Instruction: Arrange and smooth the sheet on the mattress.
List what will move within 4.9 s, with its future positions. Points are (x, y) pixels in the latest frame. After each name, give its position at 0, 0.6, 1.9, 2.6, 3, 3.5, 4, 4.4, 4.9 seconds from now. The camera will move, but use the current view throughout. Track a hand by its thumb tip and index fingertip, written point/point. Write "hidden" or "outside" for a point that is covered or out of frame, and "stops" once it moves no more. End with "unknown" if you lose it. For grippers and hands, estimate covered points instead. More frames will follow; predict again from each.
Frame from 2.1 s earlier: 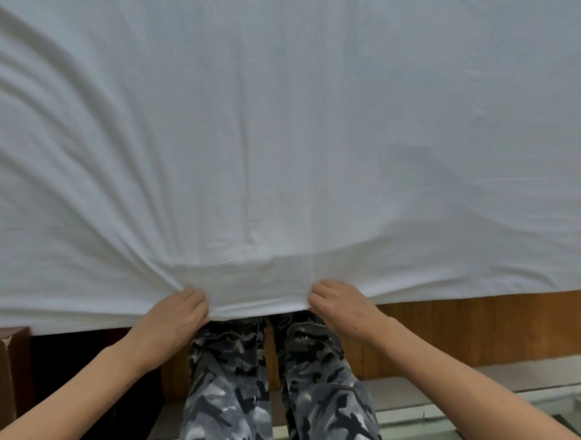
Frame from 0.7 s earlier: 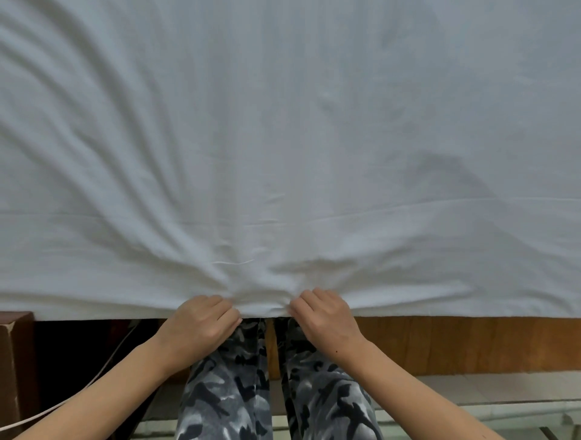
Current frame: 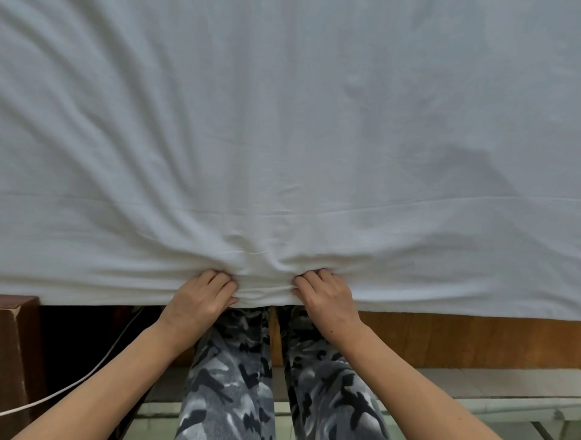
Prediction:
white bed sheet: (290, 156) (285, 162) (293, 143) (306, 153) (342, 155) (380, 158) (448, 147) (406, 161) (246, 128)
left hand: (239, 291)/(232, 283) (238, 280)/(226, 254) (238, 311)/(223, 305) (232, 328)/(240, 324) (336, 205)/(332, 201) (355, 317)/(375, 284) (510, 191)/(529, 154) (431, 328)/(462, 313) (227, 146)/(220, 102)
right hand: (297, 282)/(298, 282) (296, 290)/(302, 294) (312, 285)/(305, 288) (328, 318)/(318, 319) (392, 183)/(400, 159) (375, 315)/(378, 284) (530, 193)/(562, 173) (516, 287)/(542, 284) (325, 139)/(359, 107)

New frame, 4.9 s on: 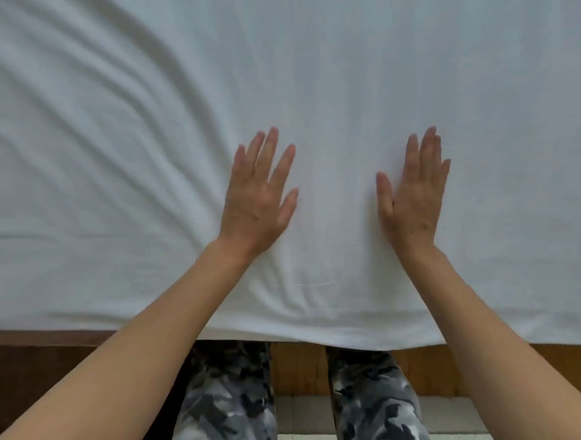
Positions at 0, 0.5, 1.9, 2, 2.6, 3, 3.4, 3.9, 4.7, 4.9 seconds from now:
white bed sheet: (309, 163) (125, 164) (140, 110) (134, 107) (123, 94) (87, 114) (50, 132) (2, 139) outside outside
left hand: (292, 182)/(287, 142) (16, 245)/outside (55, 158)/(50, 162) (57, 158)/(46, 165) (51, 161)/(51, 162) (57, 120)/(56, 95) outside outside outside outside
right hand: (387, 168)/(420, 135) (91, 301)/(78, 269) (150, 199)/(132, 183) (148, 194)/(131, 182) (106, 167)/(116, 174) (138, 84)/(159, 49) outside outside outside outside

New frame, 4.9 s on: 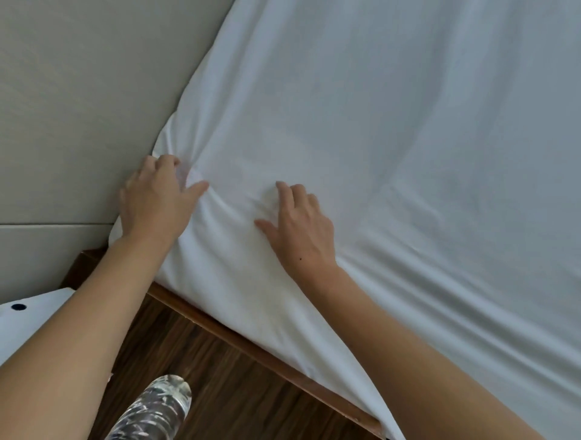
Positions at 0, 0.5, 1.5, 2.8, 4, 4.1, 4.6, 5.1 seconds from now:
white bed sheet: (381, 181) (394, 170) (391, 182) (413, 174) (379, 150) (376, 146) (367, 158) (367, 164)
left hand: (203, 179)/(174, 167) (194, 180)/(178, 191) (327, 147)/(305, 123) (275, 91)/(247, 73) (238, 100)/(219, 110) (229, 93)/(213, 103) (212, 77)/(208, 52) (242, 141)/(230, 108)
right hand: (262, 216)/(279, 193) (289, 199)/(285, 201) (408, 168)/(419, 146) (325, 138)/(337, 100) (273, 132)/(283, 92) (270, 127)/(280, 88) (210, 157)/(210, 120) (253, 199)/(248, 199)

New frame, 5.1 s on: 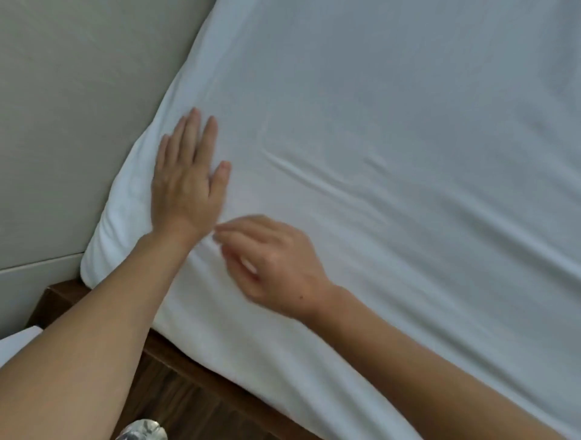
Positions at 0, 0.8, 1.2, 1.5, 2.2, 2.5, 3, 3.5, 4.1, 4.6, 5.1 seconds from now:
white bed sheet: (368, 191) (416, 221) (413, 236) (451, 233) (532, 285) (563, 314) outside outside outside outside outside
left hand: (221, 160)/(207, 119) (271, 197)/(254, 155) (182, 228)/(141, 209) (339, 204)/(308, 170) outside outside outside outside outside outside outside
right hand: (227, 240)/(222, 237) (179, 367)/(184, 361) (536, 211)/(557, 176) (403, 317)/(403, 271) outside outside/(541, 399) outside outside outside outside outside

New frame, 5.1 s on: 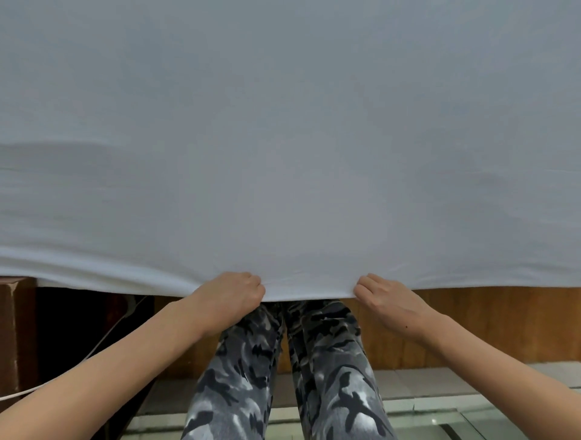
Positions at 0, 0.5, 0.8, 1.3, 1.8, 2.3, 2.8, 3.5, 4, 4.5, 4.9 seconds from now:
white bed sheet: (290, 145) (271, 147) (262, 157) (279, 161) (381, 160) (497, 140) (474, 147) (469, 95) (413, 96) (379, 118) (292, 124)
left hand: (251, 293)/(253, 297) (261, 268)/(243, 274) (219, 161)/(210, 131) (248, 260)/(236, 226) (443, 139)/(444, 109) (529, 254)/(545, 220) outside outside (474, 139)/(457, 115) (445, 226)/(423, 207) (327, 123)/(307, 97)
right hand: (370, 305)/(364, 302) (316, 256)/(327, 253) (267, 132)/(272, 97) (267, 300)/(251, 270) (471, 137)/(480, 104) (539, 255)/(522, 241) outside outside (481, 178)/(476, 150) (482, 233)/(472, 209) (433, 103)/(444, 75)

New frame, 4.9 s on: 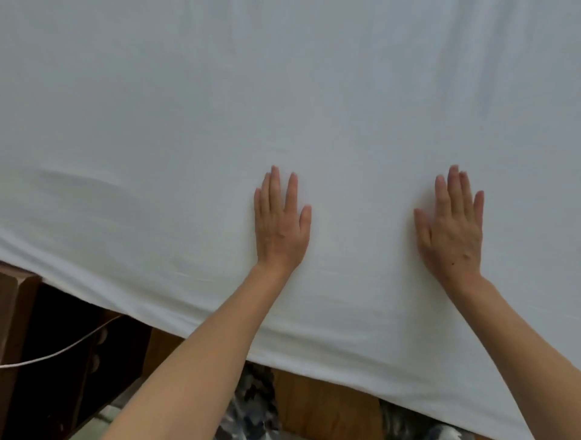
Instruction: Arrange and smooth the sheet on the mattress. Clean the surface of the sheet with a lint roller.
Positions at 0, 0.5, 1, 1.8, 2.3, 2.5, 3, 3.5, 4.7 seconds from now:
white bed sheet: (313, 177) (101, 131) (90, 106) (438, 35) stops
left hand: (304, 205)/(291, 176) outside outside outside unknown
right hand: (423, 207)/(444, 179) (29, 227)/(36, 200) outside outside unknown

